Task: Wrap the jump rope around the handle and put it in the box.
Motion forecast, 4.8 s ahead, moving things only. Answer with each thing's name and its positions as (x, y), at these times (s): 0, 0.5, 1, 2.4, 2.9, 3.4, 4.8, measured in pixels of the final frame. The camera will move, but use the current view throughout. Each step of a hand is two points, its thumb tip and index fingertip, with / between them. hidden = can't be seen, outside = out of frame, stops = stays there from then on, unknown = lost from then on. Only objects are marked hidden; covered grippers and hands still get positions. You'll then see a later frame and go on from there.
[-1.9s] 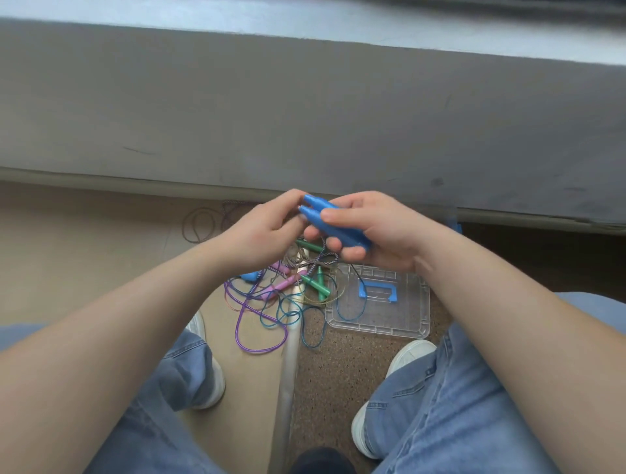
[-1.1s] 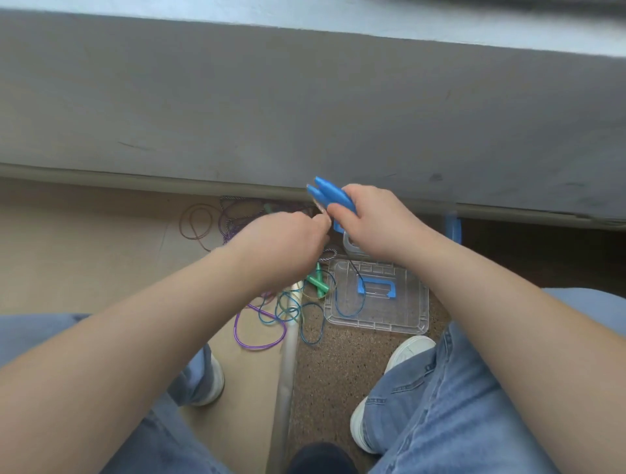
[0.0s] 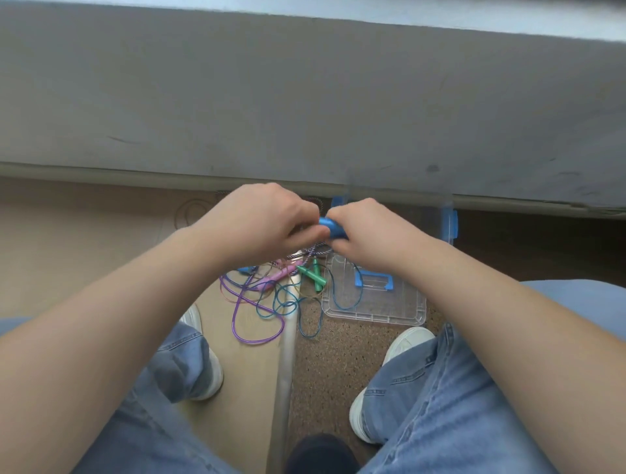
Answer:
blue-handled jump rope with orange-yellow cord: (330, 228) (333, 189) (330, 244) (349, 197) (311, 247) (344, 211) (311, 248)
left hand: (326, 224)/(299, 226) (306, 194)/(301, 206) (328, 237)/(294, 230) (331, 238)/(314, 253) (322, 203)/(288, 220) (336, 244)/(307, 248) (308, 196)/(277, 233)
right hand: (332, 235)/(337, 235) (338, 206)/(347, 209) (328, 253)/(335, 253) (351, 216)/(365, 207) (313, 266)/(335, 258) (351, 224)/(367, 220) (307, 270)/(334, 261)

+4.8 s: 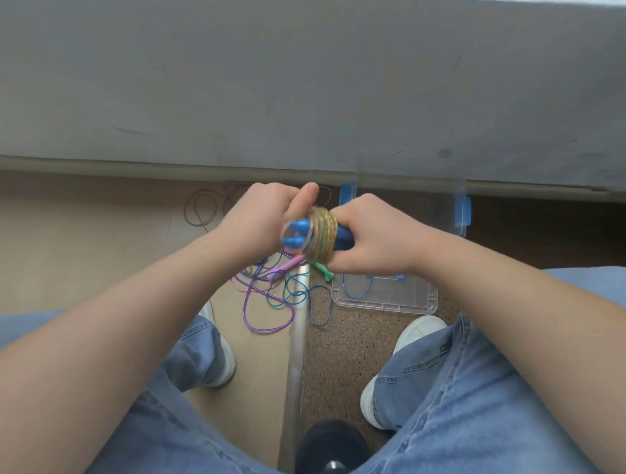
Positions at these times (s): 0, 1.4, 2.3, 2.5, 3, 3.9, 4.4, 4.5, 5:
blue-handled jump rope with orange-yellow cord: (322, 236) (330, 207) (331, 208) (330, 205) (325, 197) (324, 208) (326, 212) (325, 212) (337, 227)
left hand: (317, 183)/(286, 221) (315, 188)/(312, 191) (315, 190)/(321, 194) (310, 187)/(321, 192) (309, 182)/(314, 186) (314, 190)/(322, 196) (318, 198)/(327, 206) (315, 200)/(324, 208) (322, 211)/(325, 202)
right hand: (318, 258)/(345, 248) (338, 221)/(333, 198) (333, 182)/(323, 174) (332, 167)/(335, 190) (338, 174)/(324, 156) (325, 191)/(323, 204) (327, 191)/(329, 200) (327, 196)/(330, 206) (329, 203)/(328, 200)

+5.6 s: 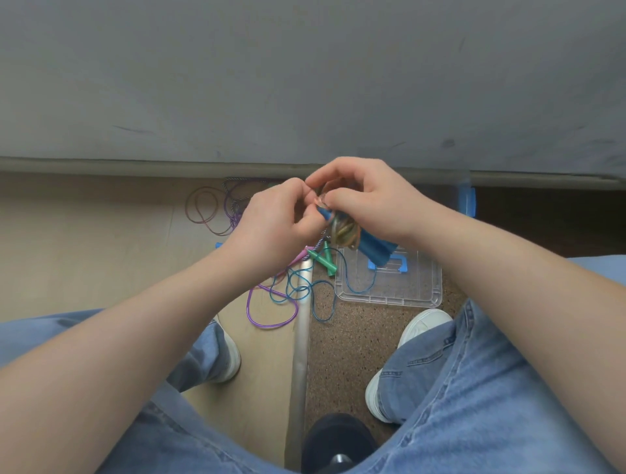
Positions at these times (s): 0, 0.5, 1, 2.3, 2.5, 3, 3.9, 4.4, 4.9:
blue-handled jump rope with orange-yellow cord: (344, 229) (349, 218) (364, 225) (364, 242) (354, 238) (359, 253) (363, 240) (361, 223) (381, 219)
left hand: (323, 208)/(314, 213) (322, 200)/(323, 207) (310, 201)/(318, 202) (326, 163)/(298, 192) (297, 140)/(273, 166) (300, 168)/(276, 190) (304, 192)/(313, 201) (347, 206)/(351, 200) (371, 211)/(377, 197)
right hand: (328, 200)/(308, 191) (311, 176)/(330, 177) (336, 211)/(342, 190) (320, 231)/(336, 205) (317, 216)/(335, 196) (319, 245)/(340, 216) (332, 241)/(337, 217) (350, 203)/(354, 196) (377, 196)/(380, 195)

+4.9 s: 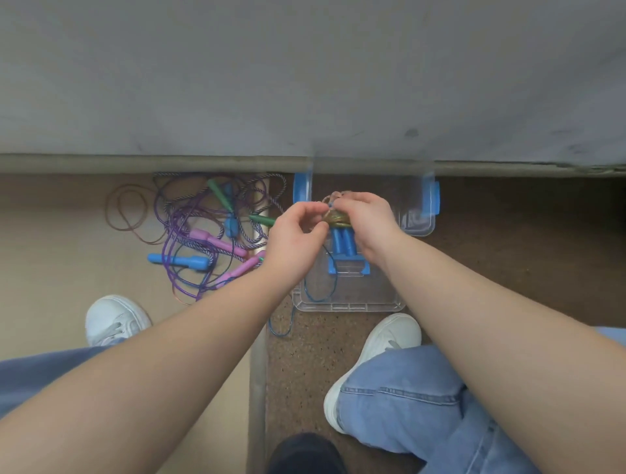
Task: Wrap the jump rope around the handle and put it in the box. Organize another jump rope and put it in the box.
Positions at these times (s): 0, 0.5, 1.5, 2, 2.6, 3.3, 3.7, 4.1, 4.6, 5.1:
blue-handled jump rope with orange-yellow cord: (339, 222) (332, 210) stops
green-handled jump rope with teal cord: (298, 308) (298, 308) (265, 264) (254, 253) (263, 259) (215, 242) (199, 304) (142, 274) (107, 359) (169, 253)
left hand: (324, 224)/(331, 207) (301, 216)/(305, 202) (216, 271)/(212, 255) (254, 252)/(250, 249) (228, 247)/(232, 251) (262, 223)/(249, 244) (223, 266)/(207, 273) (171, 232)/(190, 255) (175, 129)/(211, 162) (170, 215)/(179, 214)
right hand: (331, 202)/(335, 199) (349, 192)/(355, 184) (279, 275)/(273, 262) (260, 267)/(256, 256) (298, 258)/(300, 264) (253, 135)/(235, 156) (238, 223)/(271, 199) (308, 189)/(314, 210) (225, 262)/(242, 276) (298, 252)/(306, 250)

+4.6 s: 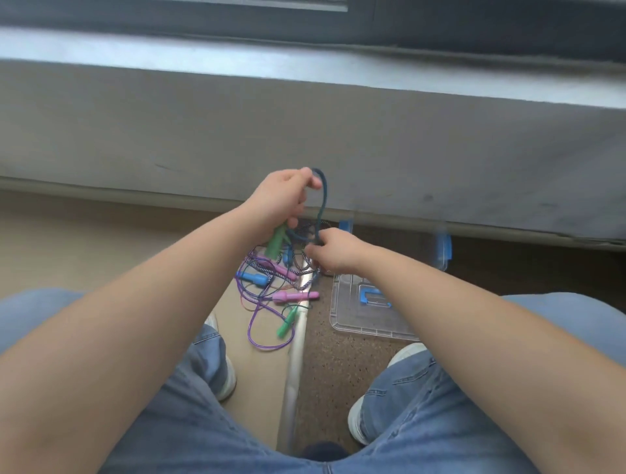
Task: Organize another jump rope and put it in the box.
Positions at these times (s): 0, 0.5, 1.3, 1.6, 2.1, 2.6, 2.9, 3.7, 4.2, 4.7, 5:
green-handled jump rope with teal cord: (294, 233) (290, 230) (269, 260) (267, 252) (279, 243) (302, 193) (323, 159) (325, 192) (328, 213) (342, 199) (313, 246)
left hand: (306, 170)/(318, 185) (275, 222)/(277, 223) (260, 247)/(266, 246) (252, 253)/(254, 240) (258, 246)/(264, 229) (286, 203)/(287, 210) (286, 170)/(295, 181) (304, 191)/(307, 211) (316, 211)/(318, 214) (340, 242)/(328, 243) (338, 208)/(310, 220)
right hand: (306, 247)/(314, 256) (345, 256)/(351, 255) (293, 234)/(295, 238) (277, 236)/(289, 233) (292, 228)/(293, 226) (296, 177)/(303, 190) (331, 144)/(325, 157) (318, 212)/(322, 157) (341, 222)/(344, 215) (348, 212)/(355, 216) (325, 245)/(329, 243)

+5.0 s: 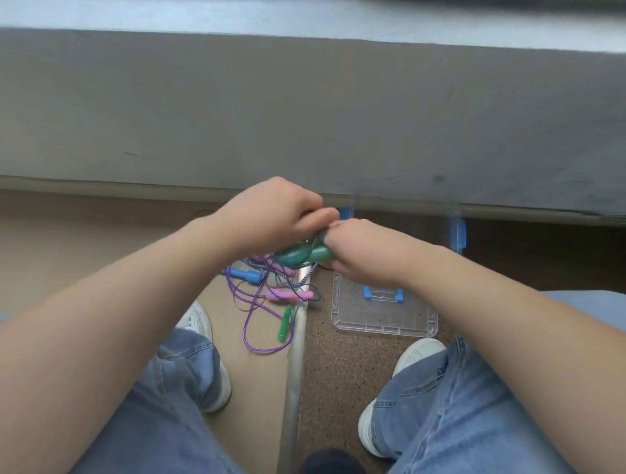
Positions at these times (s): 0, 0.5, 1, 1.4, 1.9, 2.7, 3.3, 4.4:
green-handled jump rope with teal cord: (306, 254) (338, 212) (317, 220) (345, 230) (340, 196) (343, 201) (321, 227) (313, 226)
left hand: (337, 207)/(302, 222) (336, 230)/(311, 234) (309, 185)/(292, 225) (338, 221)/(319, 228) (313, 220)/(296, 244) (337, 242)/(313, 252) (319, 207)/(308, 232) (309, 226)/(294, 238)
right hand: (322, 251)/(327, 248) (354, 223)/(360, 220) (334, 231)/(331, 223) (358, 237)/(361, 232) (361, 208)/(361, 201) (357, 214)/(362, 208) (339, 241)/(335, 238) (317, 256)/(314, 256)

